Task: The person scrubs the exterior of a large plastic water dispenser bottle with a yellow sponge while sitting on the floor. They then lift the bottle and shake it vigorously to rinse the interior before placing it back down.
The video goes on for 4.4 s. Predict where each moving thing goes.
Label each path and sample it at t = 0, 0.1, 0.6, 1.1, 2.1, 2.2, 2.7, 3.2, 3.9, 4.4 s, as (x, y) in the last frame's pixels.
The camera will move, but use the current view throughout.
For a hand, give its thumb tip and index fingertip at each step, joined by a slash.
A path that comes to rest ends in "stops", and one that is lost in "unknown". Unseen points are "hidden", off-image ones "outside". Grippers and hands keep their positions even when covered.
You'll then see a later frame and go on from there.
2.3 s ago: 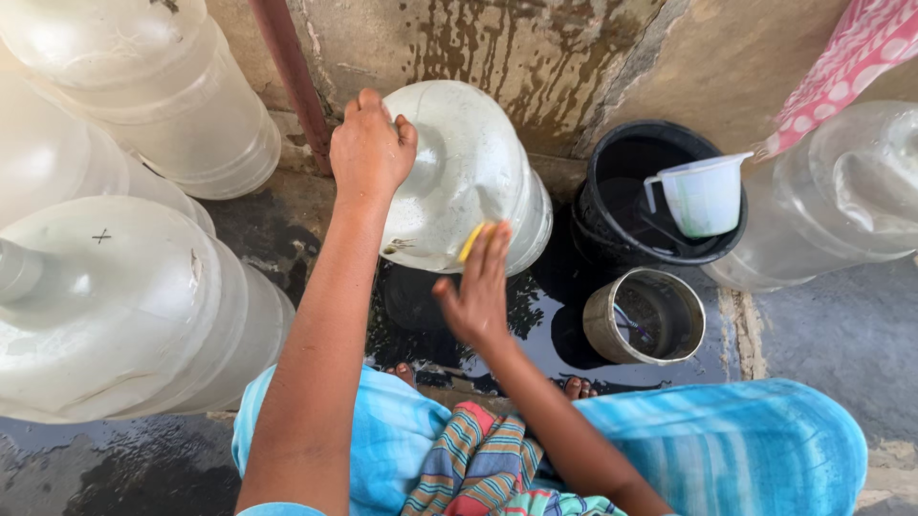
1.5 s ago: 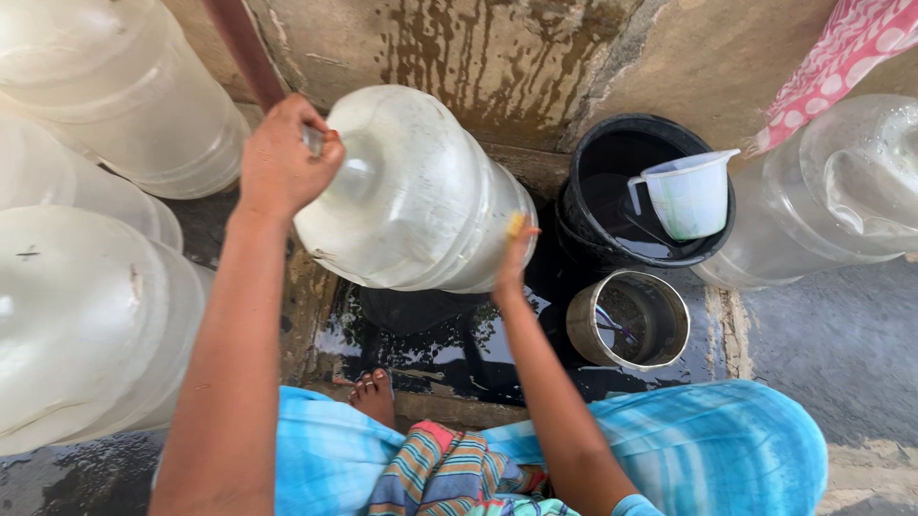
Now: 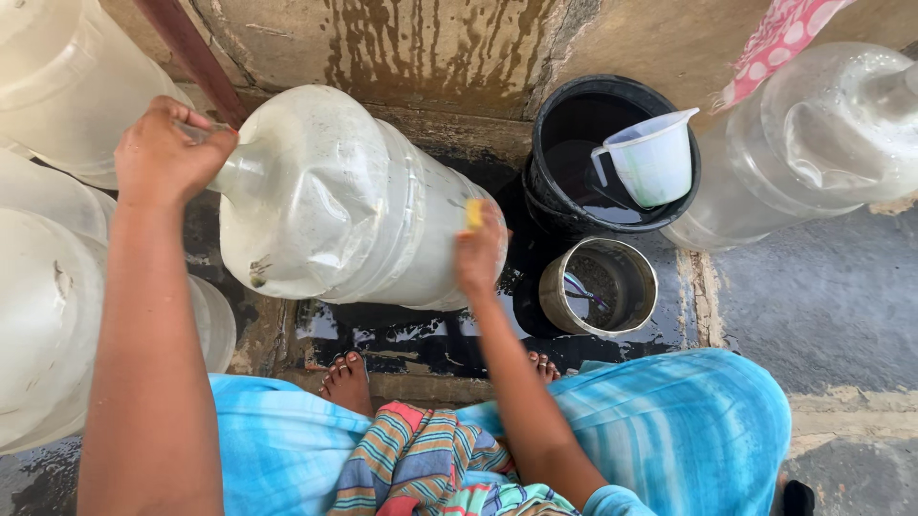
large translucent plastic water bottle: (351, 204) (353, 206) (367, 190) (373, 187) (366, 188) (364, 184) (366, 181) (403, 189) (368, 176) (373, 166)
yellow sponge: (473, 214) (511, 233) (409, 224) (454, 198) (375, 238) (374, 228) (364, 240) (387, 143) (441, 135) (439, 201)
left hand: (226, 136)/(197, 131) (236, 139)/(200, 105) (261, 128)/(225, 115) (281, 114)/(251, 110) (273, 113)/(239, 103) (275, 119)/(240, 109) (263, 114)/(240, 116) (322, 117)/(286, 107) (292, 112)/(260, 103) (284, 112)/(252, 103)
right hand: (463, 224)/(479, 200) (504, 235)/(513, 227) (393, 285)/(421, 218) (446, 243)/(462, 194) (324, 302)/(369, 229) (329, 294)/(371, 216) (322, 296)/(359, 227) (304, 212)/(338, 134) (443, 157)/(449, 123) (421, 241)/(457, 196)

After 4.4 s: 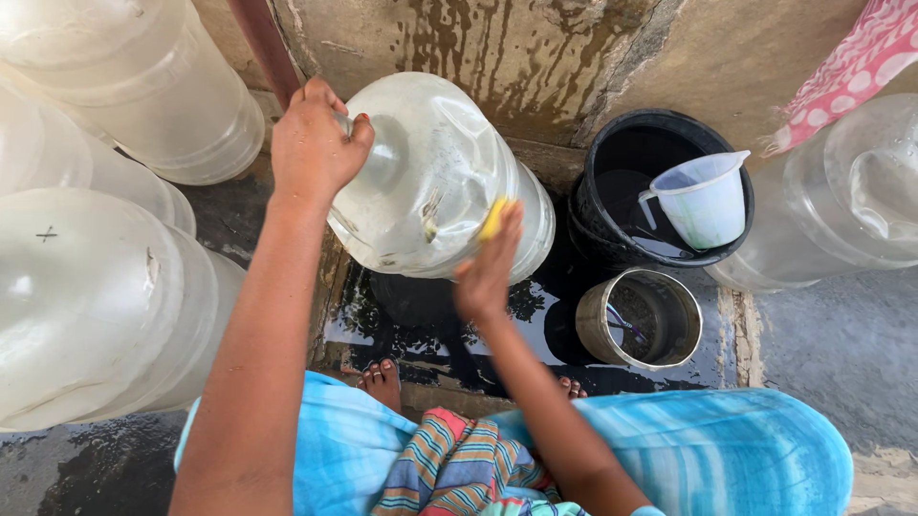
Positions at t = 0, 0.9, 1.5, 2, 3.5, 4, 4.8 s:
large translucent plastic water bottle: (438, 179) (433, 196) (442, 198) (430, 204) (428, 196) (430, 188) (436, 186)
yellow sponge: (495, 218) (559, 231) (530, 198) (562, 230) (442, 262) (478, 226) (517, 213)
left hand: (361, 122)/(334, 111) (332, 140)/(308, 130) (336, 130)/(309, 130) (321, 134)/(296, 129) (374, 133)/(338, 110) (369, 124)/(331, 107) (362, 140)/(330, 115)
right hand: (475, 255)/(510, 214) (561, 238)/(562, 221) (535, 219)/(535, 187) (566, 229)/(565, 232) (402, 319)/(428, 260) (443, 289)/(479, 229) (509, 259)/(523, 218)

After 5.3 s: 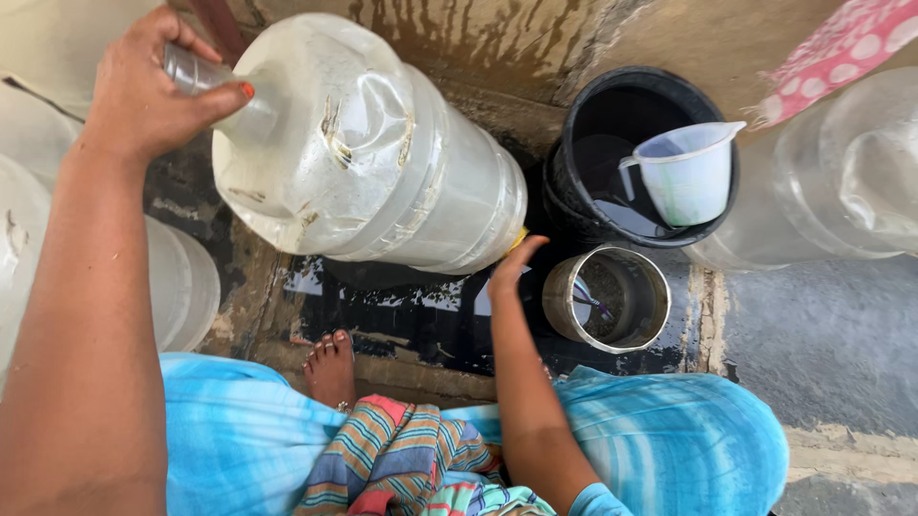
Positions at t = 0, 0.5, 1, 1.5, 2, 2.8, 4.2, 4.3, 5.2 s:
large translucent plastic water bottle: (366, 151) (351, 165) (351, 163) (350, 168) (351, 169) (360, 196) (363, 203) (360, 194) (314, 195)
yellow sponge: (518, 239) (494, 182) (508, 223) (435, 189) (430, 175) (416, 137) (469, 149) (487, 201) (493, 245)
left hand: (235, 100)/(196, 69) (207, 65)/(162, 68) (213, 77)/(167, 61) (221, 75)/(183, 60) (207, 62)/(173, 58) (294, 96)/(253, 62) (264, 81)/(232, 74) (245, 78)/(208, 66) (110, 86)/(40, 86)
right hand: (535, 239)/(521, 227) (495, 200)/(501, 172) (487, 234)/(520, 218) (423, 237)/(452, 192) (538, 248)/(495, 243) (402, 175)/(424, 109) (458, 186)/(490, 147) (482, 224)/(504, 188) (466, 231)/(476, 234)

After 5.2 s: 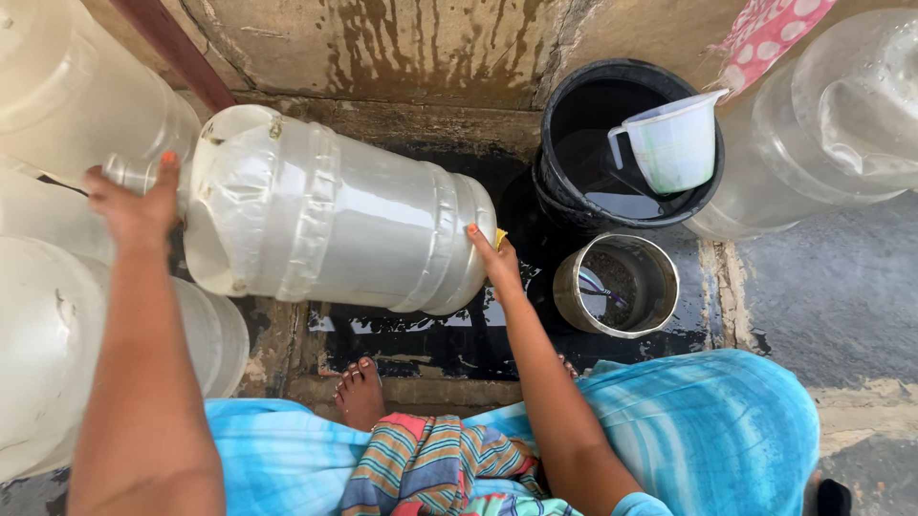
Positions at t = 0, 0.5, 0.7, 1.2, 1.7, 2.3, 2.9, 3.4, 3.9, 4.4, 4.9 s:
large translucent plastic water bottle: (333, 218) (332, 232) (330, 227) (327, 217) (324, 213) (323, 218) (339, 214) (339, 210) (330, 211) (331, 214) (396, 250)
yellow sponge: (499, 238) (467, 228) (450, 267) (461, 192) (467, 211) (466, 254) (478, 233) (441, 233) (452, 151) (425, 223) (483, 198)
left hand: (158, 154)/(104, 165) (419, 201)/(388, 175) (419, 196)/(391, 174) (410, 190)/(385, 166) (409, 178)/(387, 161) (410, 180)/(383, 159) (415, 169)/(389, 149) (417, 166)/(396, 150) (411, 167)/(398, 150) (420, 159)/(401, 151) (316, 219)/(277, 201)
right hand: (472, 227)/(483, 232) (429, 250)/(478, 215) (421, 299)/(455, 255) (464, 187)/(444, 192) (495, 223)/(457, 216) (490, 242)/(453, 244) (497, 218)/(464, 221) (433, 281)/(436, 235) (456, 145)/(459, 142) (413, 254)/(430, 205) (458, 241)/(482, 188)

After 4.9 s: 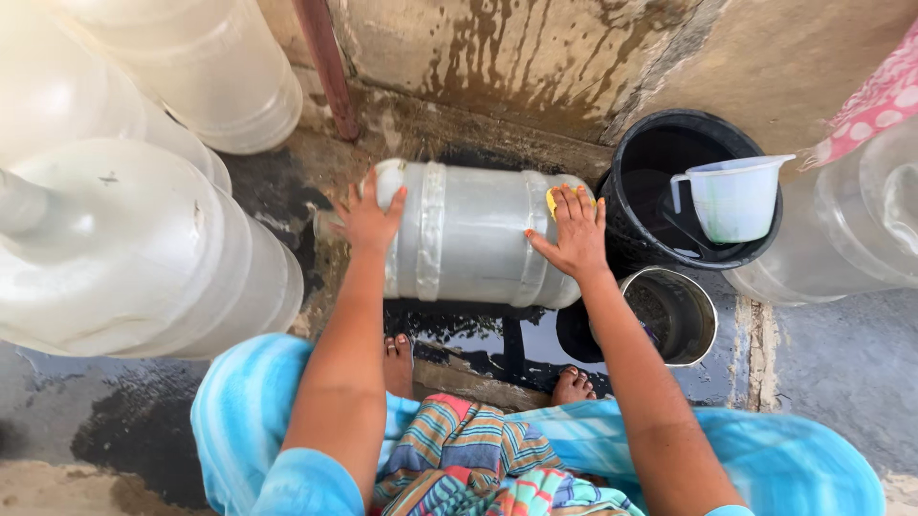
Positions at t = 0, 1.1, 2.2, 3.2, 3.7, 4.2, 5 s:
yellow sponge: (559, 201) (448, 228) (459, 203) (547, 238) (602, 206) (418, 215) (420, 196)
left hand: (405, 193)/(373, 171) (381, 210)/(365, 190) (388, 212)/(345, 215) (376, 201)/(340, 202) (395, 216)/(360, 200) (403, 196)/(381, 185) (391, 193)/(381, 185)
right hand: (529, 235)/(559, 192) (418, 269)/(446, 237) (421, 234)/(442, 196) (508, 267)/(540, 234) (567, 200)/(607, 208) (390, 270)/(408, 218) (402, 246)/(407, 203)

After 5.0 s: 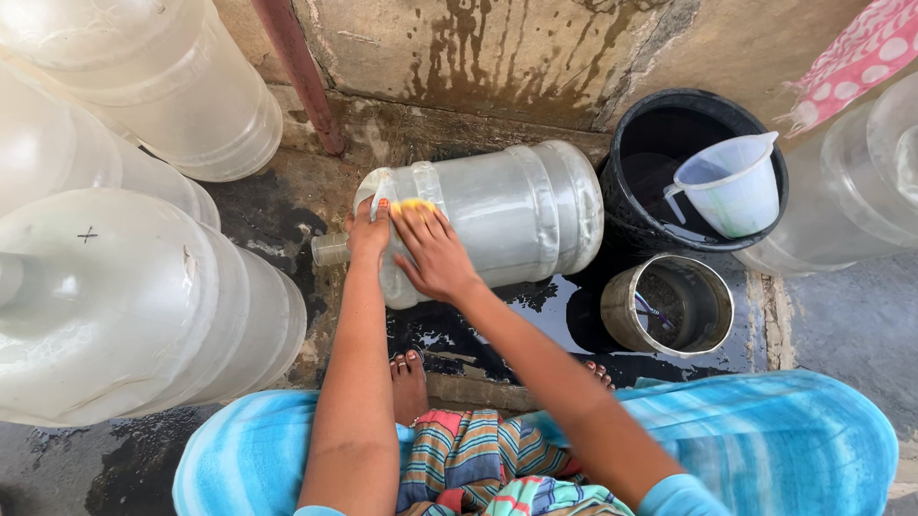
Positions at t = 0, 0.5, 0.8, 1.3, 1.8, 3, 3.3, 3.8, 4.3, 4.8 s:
yellow sponge: (412, 209) (605, 221) (597, 189) (426, 224) (439, 208) (605, 212) (598, 184) (438, 222) (442, 248) hidden
left hand: (383, 207)/(372, 199) (358, 243)/(354, 242) (386, 223)/(348, 234) (383, 219)/(347, 226) (388, 215)/(347, 219) (355, 244)/(344, 242) (387, 226)/(342, 234) (385, 220)/(347, 216) (388, 217)/(349, 214) (352, 244)/(347, 243)
right hand: (399, 262)/(399, 218) (572, 224)/(602, 212) (560, 195)/(607, 186) (419, 266)/(433, 220) (416, 250)/(436, 209) (573, 217)/(598, 201) (568, 195)/(605, 185) (427, 272)/(444, 229) (424, 309)/(441, 251) (580, 216)/(599, 209)

